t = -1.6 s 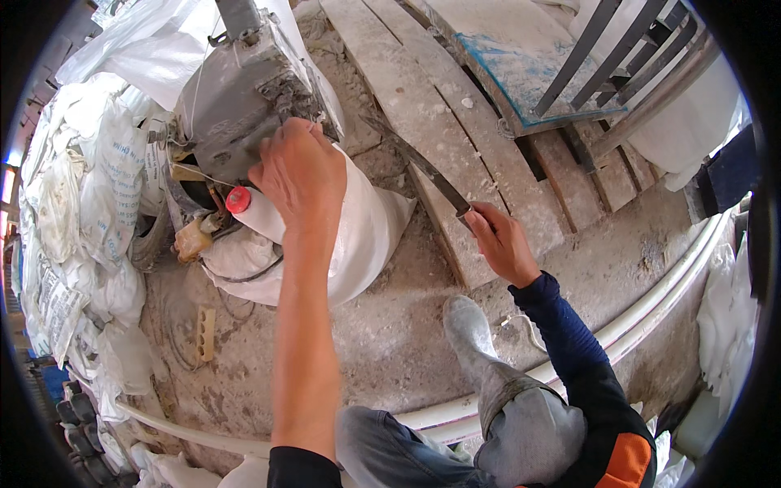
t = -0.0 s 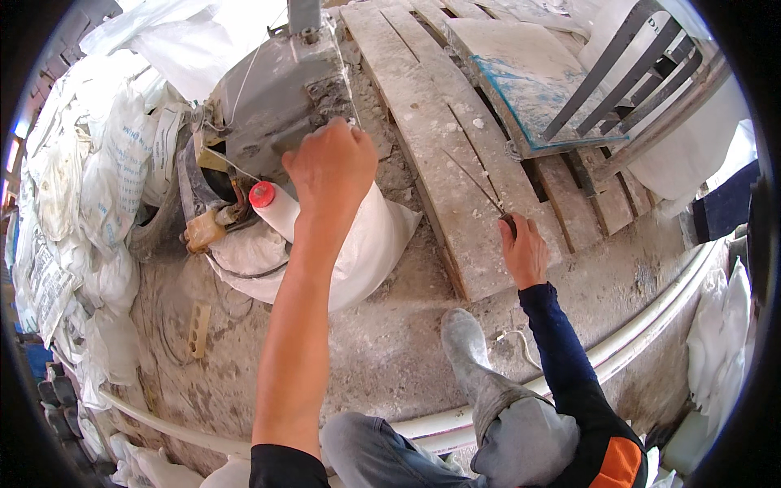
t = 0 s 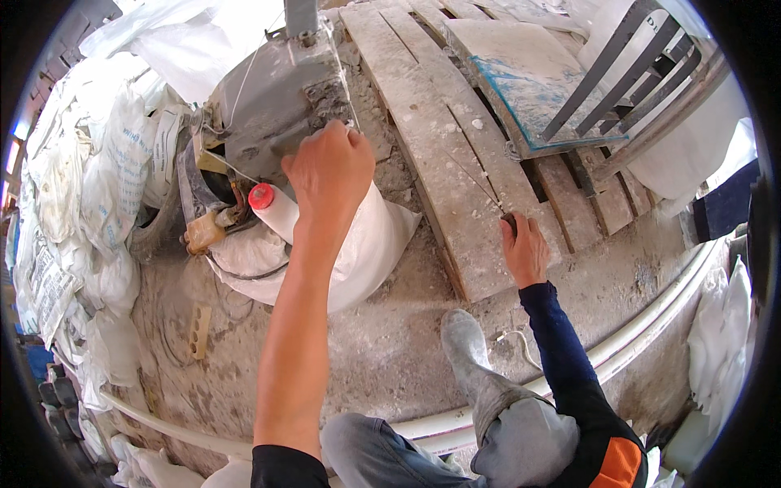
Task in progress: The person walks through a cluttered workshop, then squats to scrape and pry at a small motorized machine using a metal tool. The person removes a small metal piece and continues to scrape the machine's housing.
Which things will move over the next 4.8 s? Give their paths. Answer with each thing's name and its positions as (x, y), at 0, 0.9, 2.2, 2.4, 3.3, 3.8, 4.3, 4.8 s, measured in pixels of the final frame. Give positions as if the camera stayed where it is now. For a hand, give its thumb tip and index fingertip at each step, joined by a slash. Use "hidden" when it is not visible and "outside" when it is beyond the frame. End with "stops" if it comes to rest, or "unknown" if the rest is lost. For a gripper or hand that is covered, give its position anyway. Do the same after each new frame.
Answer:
long knife with wooden handle: (486, 195) (488, 176) (482, 203) (486, 204) (422, 105) (460, 94) (440, 149) (348, 158)
left hand: (349, 137)/(344, 149) (342, 139)/(342, 146) (362, 146)/(357, 155) (366, 144)/(364, 154) (381, 137)/(382, 144) (384, 152)/(384, 159) (224, 272)/(226, 264) (244, 58)/(252, 106)
right hand: (503, 223)/(513, 216) (363, 142)/(354, 134) (506, 243)/(520, 224) (510, 243)/(522, 224) (557, 93)/(550, 68) (555, 122)/(563, 114) (484, 234)/(494, 256) (302, 266)/(324, 293)

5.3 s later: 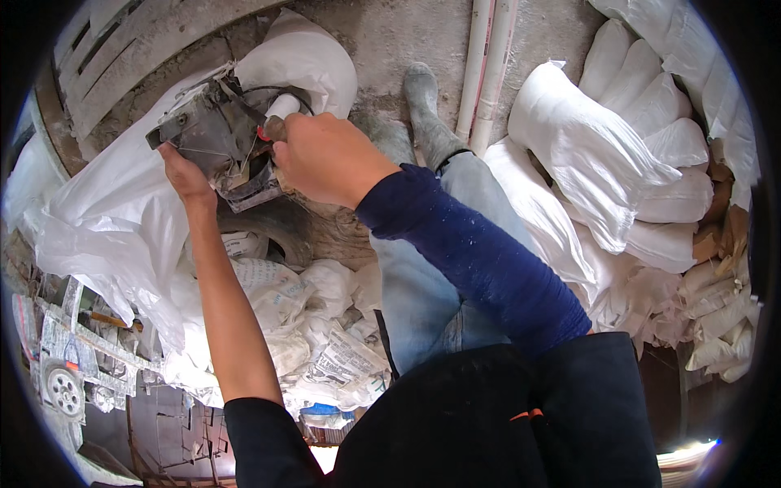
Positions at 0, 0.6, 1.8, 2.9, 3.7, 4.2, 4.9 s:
long knife with wooden handle: (253, 113) (255, 118) (282, 71) (256, 113) (301, 62) (260, 103) (264, 118)
right hand: (282, 148)/(304, 146) (282, 151)/(297, 153) (314, 121)/(328, 105) (287, 150)/(303, 140) (326, 87)/(341, 80) (292, 132)/(308, 124) (294, 153)/(306, 145)

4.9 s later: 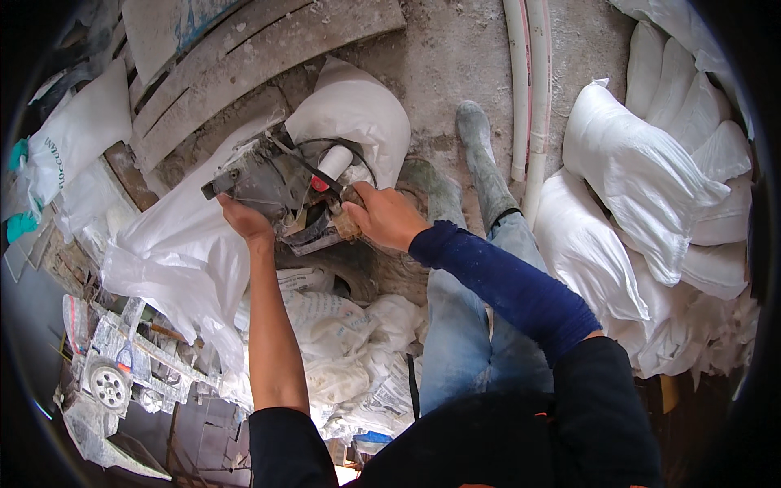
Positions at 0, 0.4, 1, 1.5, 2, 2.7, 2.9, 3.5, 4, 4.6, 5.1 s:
long knife with wooden handle: (318, 173) (416, 42) (341, 131) (353, 136) (369, 139) (306, 151) (303, 155) (298, 144) (305, 145) (300, 143) (290, 143)
left hand: (217, 194)/(233, 173) (221, 191)/(238, 174) (207, 148)/(206, 153) (263, 138)/(255, 132) (260, 136)/(253, 129) (256, 133)/(247, 136) (256, 135)/(248, 138) (258, 132)/(251, 133) stops
right hand: (348, 207)/(360, 198) (396, 116)/(407, 116) (367, 171)/(370, 168) (373, 171)/(377, 179) (382, 168)/(383, 178) (329, 176)/(331, 176) (329, 175)/(333, 175) (322, 160)/(325, 154) (323, 161)/(330, 153) (315, 156)/(323, 148) (309, 154)/(319, 146)

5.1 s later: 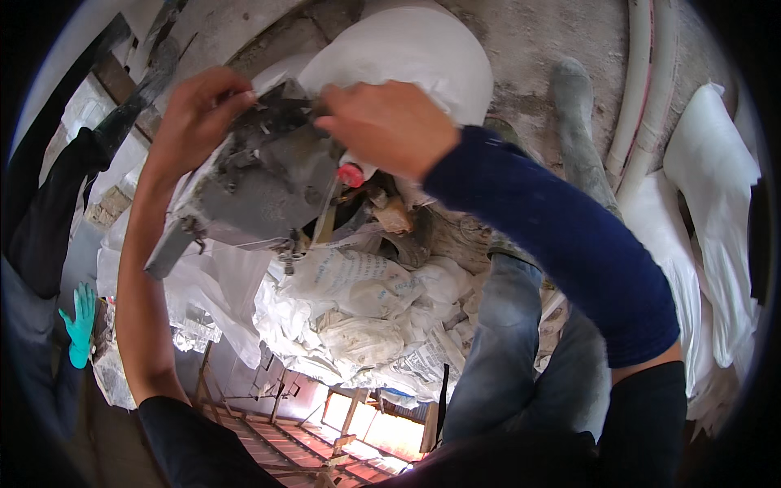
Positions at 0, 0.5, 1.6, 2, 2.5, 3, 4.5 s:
long knife with wooden handle: (300, 106) (291, 114) (371, 93) (425, 84) (466, 83) (472, 89) (316, 128)
left hand: (246, 94)/(244, 89) (251, 88)/(246, 86) (173, 121)/(172, 120) (264, 110)/(246, 98) (251, 93)/(239, 91) (248, 109)/(225, 104) (244, 103)/(237, 103)
right hand: (332, 124)/(351, 107) (315, 129)/(330, 110) (439, 147)/(438, 120) (468, 148)/(470, 124) (495, 143)/(496, 126) (499, 146)/(500, 131) (346, 168)/(359, 154)

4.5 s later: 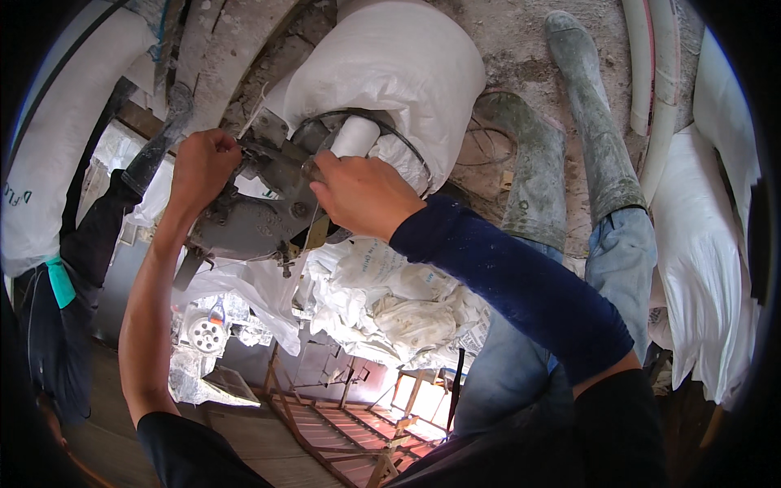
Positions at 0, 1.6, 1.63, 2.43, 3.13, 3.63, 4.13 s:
long knife with wooden handle: (287, 160) (266, 171) (263, 173) (252, 156) (299, 176) outside (315, 183)
gray portable bag sewing machine: (256, 213) (256, 213) (256, 213) (282, 191) (285, 189) (279, 192) (269, 199)
left hand: (233, 150)/(231, 149) (248, 246)/(268, 217) (248, 242)/(268, 214) (280, 202)/(268, 192) (273, 206)/(268, 193) (255, 214)/(262, 191) (245, 215)/(252, 191)
right hand: (319, 187)/(331, 171) (304, 190)/(332, 165) (298, 191)/(326, 166) (288, 183)/(306, 132) (360, 208)/(363, 186) outside (356, 220)/(387, 195)

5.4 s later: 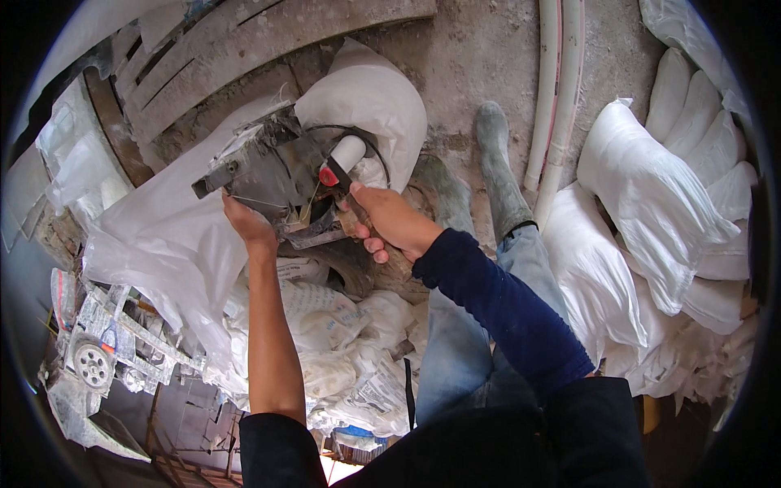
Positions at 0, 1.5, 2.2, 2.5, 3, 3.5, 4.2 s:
long knife with wooden handle: (340, 174) (348, 138) (351, 139) (368, 130) (367, 128) (373, 142) (468, 96)
right hand: (352, 186)/(343, 213) (388, 161)/(399, 145) (387, 159)/(398, 143) (383, 147)/(394, 136) (387, 151)/(399, 144) (387, 158)/(399, 147) (493, 142)/(505, 128)

